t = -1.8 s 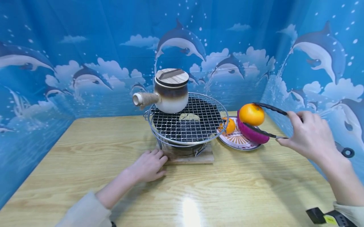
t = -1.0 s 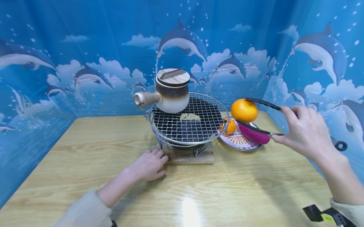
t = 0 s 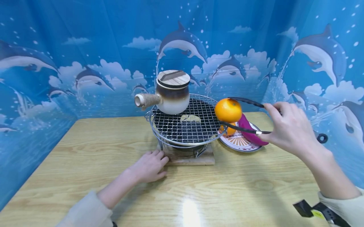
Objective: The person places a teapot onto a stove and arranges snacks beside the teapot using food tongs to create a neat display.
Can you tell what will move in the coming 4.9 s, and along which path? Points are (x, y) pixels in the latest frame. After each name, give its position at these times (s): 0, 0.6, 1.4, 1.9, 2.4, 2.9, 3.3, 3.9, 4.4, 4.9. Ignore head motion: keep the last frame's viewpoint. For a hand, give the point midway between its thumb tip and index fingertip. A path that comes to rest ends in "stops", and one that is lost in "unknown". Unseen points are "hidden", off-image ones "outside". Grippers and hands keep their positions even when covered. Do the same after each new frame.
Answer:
black-tipped metal tongs: (269, 120) (262, 120) (255, 120) (247, 120) (242, 119) (236, 119) (232, 120) (226, 120) (220, 119) (214, 119)
orange: (228, 110) (222, 111) (216, 112) (208, 113) (204, 113) (198, 115) (195, 116) (189, 116) (183, 116) (178, 116)
right hand: (262, 122) (255, 121) (248, 120) (241, 120) (237, 119) (232, 120) (228, 121) (222, 120) (216, 119) (210, 120)

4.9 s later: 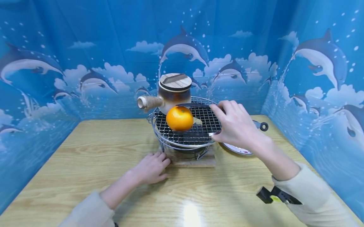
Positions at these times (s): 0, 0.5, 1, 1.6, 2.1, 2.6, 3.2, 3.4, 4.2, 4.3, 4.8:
black-tipped metal tongs: (215, 121) (209, 122) (205, 121) (203, 122) (203, 123) (203, 123) (204, 122) (207, 121) (226, 121) (229, 121) (238, 123)
orange: (179, 119) (174, 121) (172, 122) stops
right hand: (211, 122) (205, 123) (201, 122) (199, 122) (199, 123) (198, 124) (200, 123) (203, 122) (220, 119) (223, 118) (233, 121)

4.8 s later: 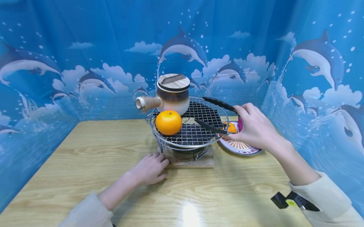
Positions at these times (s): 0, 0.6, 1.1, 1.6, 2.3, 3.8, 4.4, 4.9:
black-tipped metal tongs: (236, 124) (245, 124) (253, 124) (259, 123) (262, 125) (257, 137) (252, 139) (252, 140)
right hand: (232, 122) (242, 121) (248, 122) (256, 121) (258, 124) (254, 139) (250, 141) (249, 142)

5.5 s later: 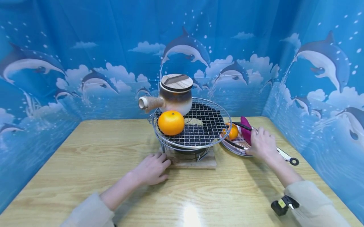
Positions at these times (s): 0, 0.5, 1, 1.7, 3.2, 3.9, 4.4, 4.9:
black-tipped metal tongs: (253, 141) (252, 140) (251, 141) (251, 140) (266, 140) (273, 136) (274, 133) (275, 131)
orange: (230, 132) (230, 132) (230, 131) (230, 131) (240, 126) (244, 121) (244, 118) (244, 115)
right hand: (251, 142) (250, 142) (250, 142) (251, 141) (263, 141) (269, 137) (270, 134) (271, 131)

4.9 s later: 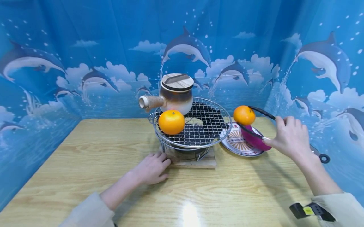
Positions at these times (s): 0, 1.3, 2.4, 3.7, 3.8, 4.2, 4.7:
black-tipped metal tongs: (275, 131) (276, 126) (270, 125) (262, 129) (261, 129) (259, 130) (256, 131)
orange: (244, 115) (242, 109) (233, 108) (225, 114) (223, 115) (220, 116) (217, 119)
right hand: (272, 131) (273, 126) (266, 126) (258, 131) (258, 131) (256, 132) (253, 132)

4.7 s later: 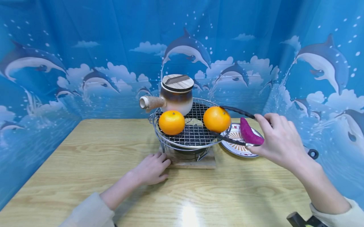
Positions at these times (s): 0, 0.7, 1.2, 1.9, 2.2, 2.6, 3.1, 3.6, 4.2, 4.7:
black-tipped metal tongs: (255, 132) (251, 133) (248, 134) (246, 135) (244, 136) (244, 135) (242, 134) (241, 134) (239, 133) (238, 133)
orange: (217, 119) (212, 123) (209, 125) (206, 129) (204, 130) (203, 129) (201, 129) (200, 129) stops
right hand: (253, 133) (248, 134) (245, 135) (243, 137) (241, 137) (239, 135) (238, 134) (236, 134) (235, 133) (233, 133)

